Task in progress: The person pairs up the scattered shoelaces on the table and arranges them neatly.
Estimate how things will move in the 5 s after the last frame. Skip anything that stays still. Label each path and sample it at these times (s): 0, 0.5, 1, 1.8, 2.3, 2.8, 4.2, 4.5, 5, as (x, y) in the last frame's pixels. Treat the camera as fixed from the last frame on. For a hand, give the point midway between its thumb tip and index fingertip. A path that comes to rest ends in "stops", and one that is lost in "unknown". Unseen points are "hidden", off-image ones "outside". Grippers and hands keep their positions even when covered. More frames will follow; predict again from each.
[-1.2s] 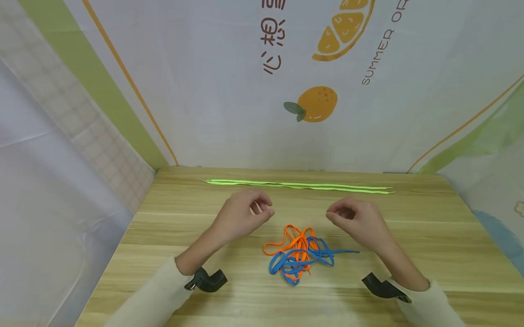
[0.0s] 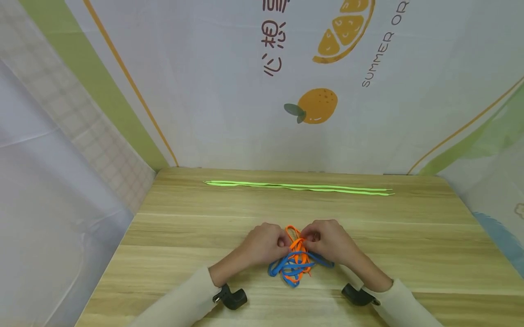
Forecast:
orange shoelace: (296, 242) (298, 239) (297, 230) (302, 213) (303, 207) (295, 207) (299, 202) (306, 200) (311, 201)
left hand: (285, 251) (289, 246) (283, 229) (278, 213) (265, 208) (240, 199) (206, 200) (200, 199) (193, 198)
right hand: (299, 242) (296, 240) (296, 241) (317, 230) (335, 218) (346, 223) (403, 210) (418, 209) (429, 209)

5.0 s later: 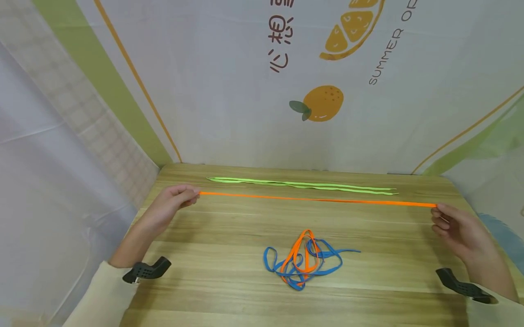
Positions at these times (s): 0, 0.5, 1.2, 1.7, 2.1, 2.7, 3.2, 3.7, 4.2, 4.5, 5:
orange shoelace: (315, 200) (312, 199) (310, 199) (308, 191) (306, 187) (305, 191) (304, 195) (303, 194) (302, 197) (302, 200) (302, 201)
left hand: (196, 194) (188, 193) (188, 189) (195, 183) (200, 182) (204, 185) (205, 187) (207, 187) (202, 191) stops
right hand: (435, 209) (433, 211) (427, 208) (413, 201) (403, 195) (398, 197) (396, 200) (396, 199) (397, 201) stops

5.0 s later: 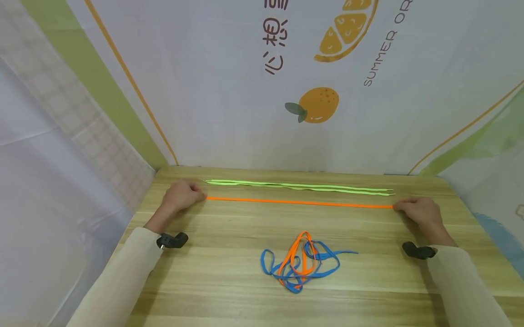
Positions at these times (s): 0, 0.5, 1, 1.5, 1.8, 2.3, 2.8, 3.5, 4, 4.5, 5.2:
orange shoelace: (296, 249) (296, 249) (296, 249) (296, 249) (296, 249) (296, 249) (296, 249) (298, 244) (299, 240) (302, 241) (307, 246)
left hand: (198, 196) (198, 196) (192, 193) (210, 195) (226, 200) (254, 219) (281, 240) (288, 248) (292, 253) (293, 262) (301, 272)
right hand: (394, 206) (394, 205) (402, 204) (386, 205) (367, 208) (336, 218) (309, 233) (302, 240) (304, 236) (307, 230) (308, 229)

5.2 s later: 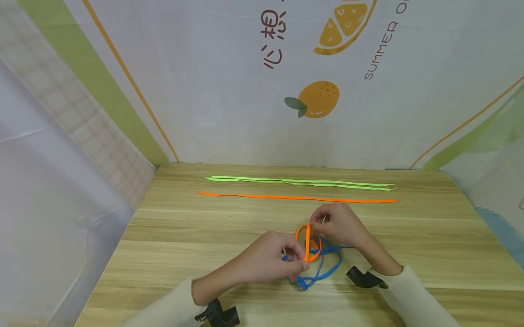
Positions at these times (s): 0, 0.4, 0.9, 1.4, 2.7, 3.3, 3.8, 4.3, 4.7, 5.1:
orange shoelace: (308, 243) (310, 246) (315, 247) (317, 249) (294, 231) (277, 227) (267, 224) (264, 223) stops
left hand: (301, 268) (305, 277) (308, 299) (308, 307) (219, 214) (183, 198) (161, 191) (149, 190) (143, 190) (142, 193)
right hand: (309, 226) (311, 226) (312, 224) (314, 223) (318, 241) (322, 251) (329, 253) (340, 254) (351, 252) (368, 248)

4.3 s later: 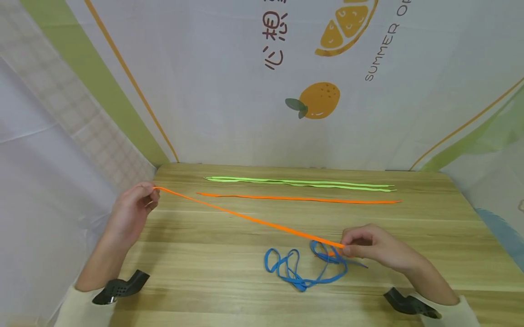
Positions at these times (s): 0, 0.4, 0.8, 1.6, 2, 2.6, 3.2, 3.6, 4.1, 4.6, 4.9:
orange shoelace: (264, 223) (263, 222) (263, 220) (275, 214) (282, 214) (294, 207) (298, 202) stops
left hand: (150, 190) (144, 190) (143, 194) (148, 196) (153, 197) (166, 201) (173, 199) (181, 199) (188, 200) stops
right hand: (341, 254) (351, 253) (369, 249) (394, 235) (403, 229) (416, 218) (411, 211) (409, 210) (405, 208) (401, 207) (399, 206)

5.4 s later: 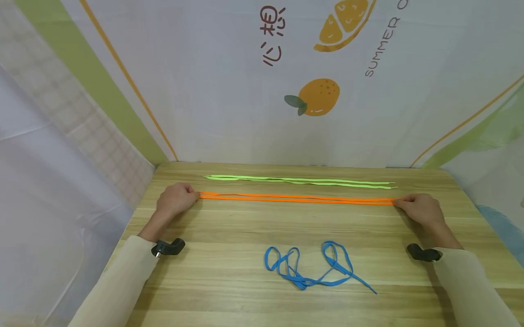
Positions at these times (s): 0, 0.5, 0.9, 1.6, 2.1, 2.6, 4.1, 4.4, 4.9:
blue shoelace: (292, 272) (292, 272) (292, 272) (292, 272) (292, 272) (292, 272) (293, 269) (295, 266) (293, 252)
left hand: (191, 198) (190, 197) (186, 195) (211, 189) (258, 219) (276, 247) (280, 262) (282, 260) (284, 245)
right hand: (396, 204) (395, 204) (403, 204) (377, 204) (335, 220) (306, 249) (299, 259) (296, 258) (292, 249)

